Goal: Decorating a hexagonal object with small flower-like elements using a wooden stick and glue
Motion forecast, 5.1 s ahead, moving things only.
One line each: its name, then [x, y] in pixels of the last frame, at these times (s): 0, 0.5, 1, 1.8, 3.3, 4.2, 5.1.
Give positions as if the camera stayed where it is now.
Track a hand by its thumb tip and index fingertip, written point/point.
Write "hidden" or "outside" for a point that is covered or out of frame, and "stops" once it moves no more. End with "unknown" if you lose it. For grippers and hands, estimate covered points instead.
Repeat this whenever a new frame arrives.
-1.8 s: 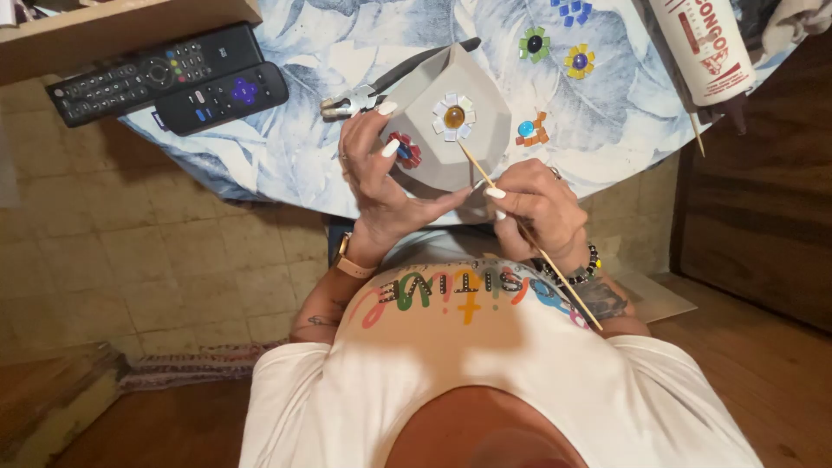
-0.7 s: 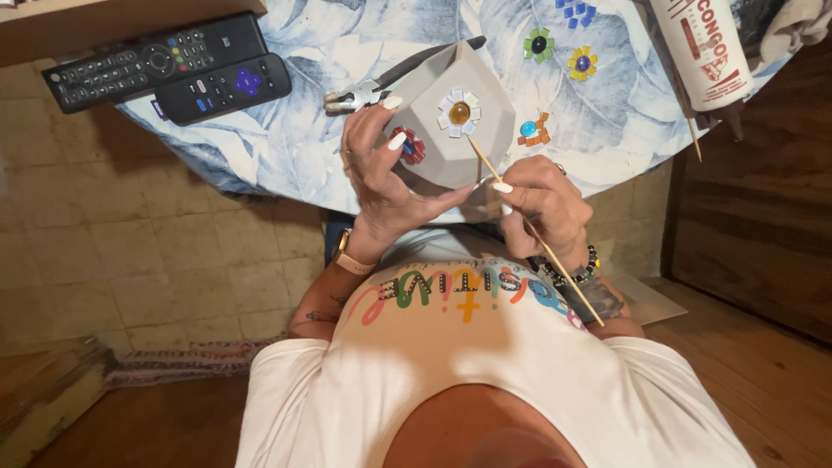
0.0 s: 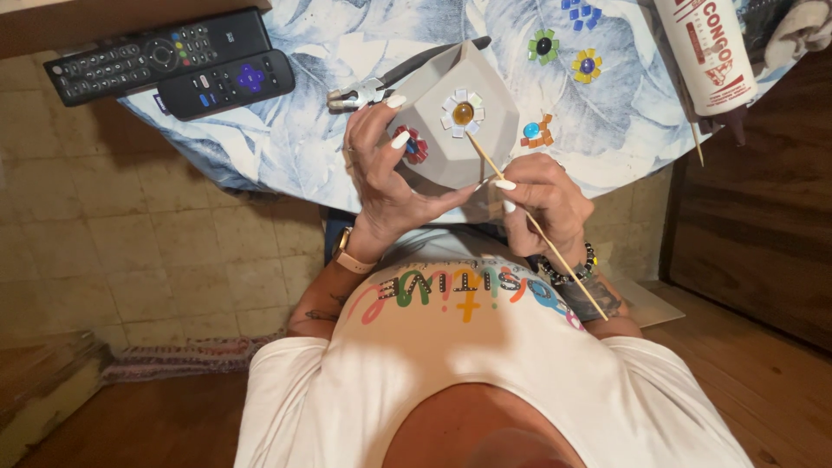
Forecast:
long wooden skewer: [538, 227] [615, 209] hidden hidden [587, 189] [693, 157] [704, 90]
left hand: [478, 176]/[404, 144] [477, 174]/[406, 147] [477, 183]/[409, 145] [455, 180]/[395, 117] [462, 181]/[401, 115] [459, 180]/[403, 112] [453, 188]/[394, 113]
right hand: [508, 191]/[501, 188] [579, 165]/[588, 156] outside [820, 51]/[811, 43] [526, 167]/[536, 161] [624, 142]/[629, 138] [604, 114]/[578, 120]

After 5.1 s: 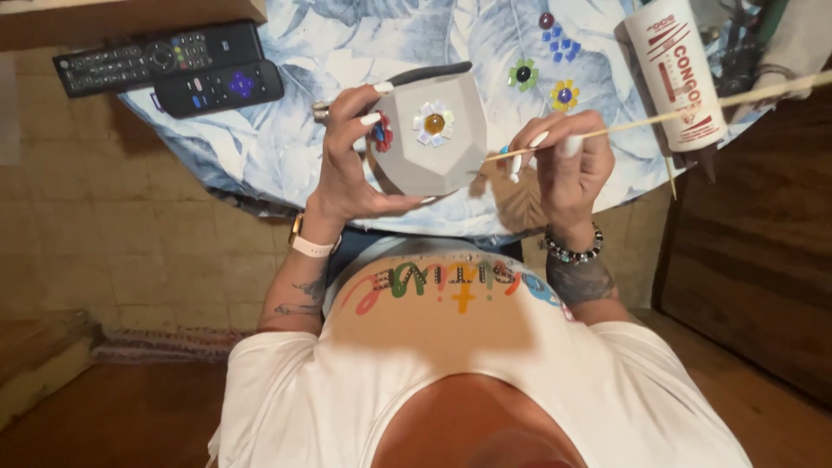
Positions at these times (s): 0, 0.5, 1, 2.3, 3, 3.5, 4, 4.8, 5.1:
gray faceted pot with mosaic flowers: [428, 133] [413, 144] [409, 151] [419, 168] [379, 123] [419, 171] [421, 171] [424, 167] [426, 166]
long wooden skewer: [637, 124] hidden hidden [564, 33] [564, 33] hidden hidden hidden hidden
left hand: [429, 197]/[372, 122] [415, 197]/[354, 125] [415, 204]/[361, 127] [414, 227]/[376, 172] [376, 207]/[321, 143] [420, 226]/[367, 168] [420, 228]/[371, 180] [420, 227]/[375, 180] [423, 227]/[378, 179]
right hand: [564, 138]/[543, 142] [789, 41]/[779, 66] [747, 25]/[823, 29] [435, 217]/[447, 113] [410, 185]/[399, 48] [437, 217]/[437, 112] [441, 275]/[441, 208] [423, 270]/[433, 189] [423, 267]/[435, 188]

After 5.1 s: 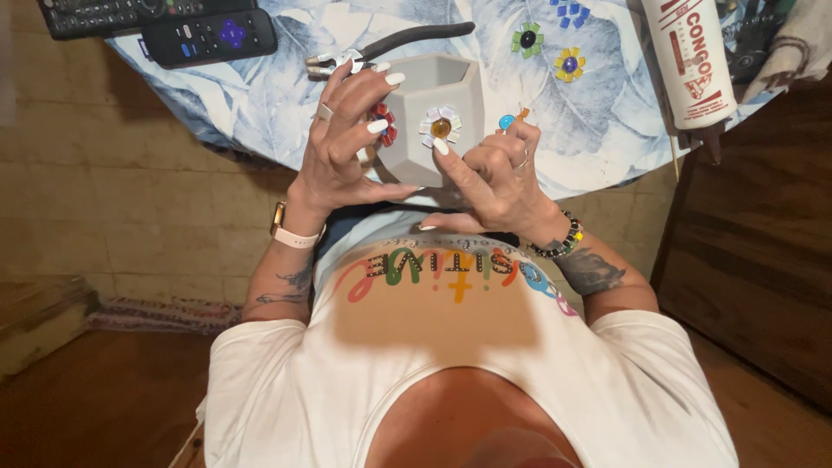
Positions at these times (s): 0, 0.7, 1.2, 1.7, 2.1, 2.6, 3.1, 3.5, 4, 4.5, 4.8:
left hand: [424, 187]/[380, 132] [422, 191]/[377, 123] [422, 193]/[380, 128] [422, 193]/[379, 131] [420, 192]/[372, 123] [420, 190]/[372, 123] [423, 189]/[378, 125] [425, 186]/[378, 123] [423, 189]/[377, 125] [418, 186]/[374, 119] [416, 182]/[373, 113]
right hand: [423, 229]/[439, 146] [449, 200]/[449, 164] [433, 181]/[425, 155] [437, 179]/[426, 153] [476, 170]/[465, 156] [480, 160]/[469, 140] [460, 139]/[472, 132] [460, 137]/[471, 134] [458, 136]/[471, 134] [429, 192]/[490, 44] [433, 180]/[475, 42]

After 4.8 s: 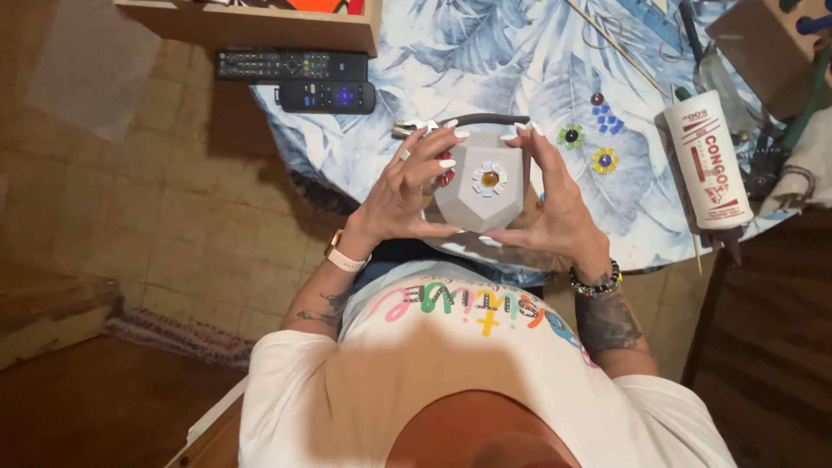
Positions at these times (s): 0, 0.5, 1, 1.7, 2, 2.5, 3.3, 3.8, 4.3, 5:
left hand: [468, 230]/[450, 168] [467, 218]/[478, 208] [474, 212]/[485, 199] [475, 215]/[487, 193] [466, 213]/[487, 194] [468, 213]/[489, 195] [483, 247]/[467, 172] [483, 247]/[466, 173] [475, 259]/[460, 194] [473, 256]/[464, 193]

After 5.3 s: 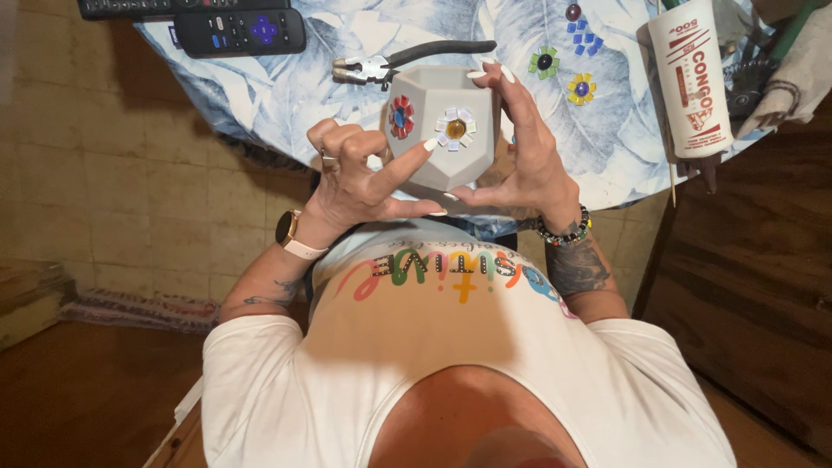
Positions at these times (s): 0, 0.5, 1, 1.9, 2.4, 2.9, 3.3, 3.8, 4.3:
left hand: [444, 217]/[425, 146] [448, 183]/[429, 113] [440, 179]/[427, 115] [447, 191]/[425, 122] [449, 185]/[428, 123] [450, 178]/[428, 122] [445, 179]/[417, 112] [447, 177]/[411, 97] [449, 176]/[414, 94]
right hand: [450, 189]/[507, 82] [449, 192]/[500, 89] [480, 214]/[490, 107] [452, 192]/[459, 123] [466, 182]/[482, 116] outside outside outside outside

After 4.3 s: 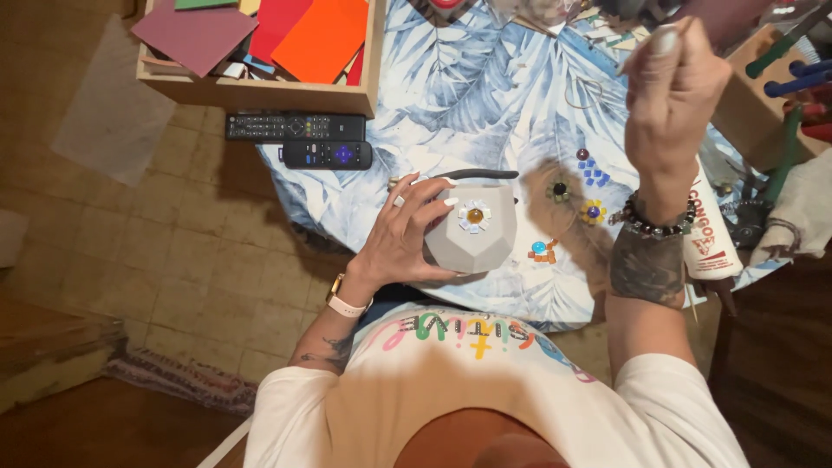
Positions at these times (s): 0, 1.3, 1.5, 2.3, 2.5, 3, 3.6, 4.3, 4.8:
long wooden skewer: hidden [649, 61] [643, 54] [647, 49] [660, 57] [653, 29] [644, 34] [643, 33] hidden
left hand: [472, 271]/[447, 206] [465, 263]/[446, 191] [464, 267]/[442, 193] [490, 244]/[495, 109] [541, 189]/[589, 72] [539, 126]/[604, 27] [542, 115]/[604, 30] [546, 119]/[606, 33] [555, 139]/[603, 38]
right hand: [666, 41]/[635, 64] [563, 86]/[619, 109] [563, 76]/[610, 103] [547, 107]/[605, 94] [563, 118]/[624, 78] [576, 76]/[652, 49] [583, 92]/[640, 56] [602, 97]/[637, 59] [607, 98]/[629, 66]

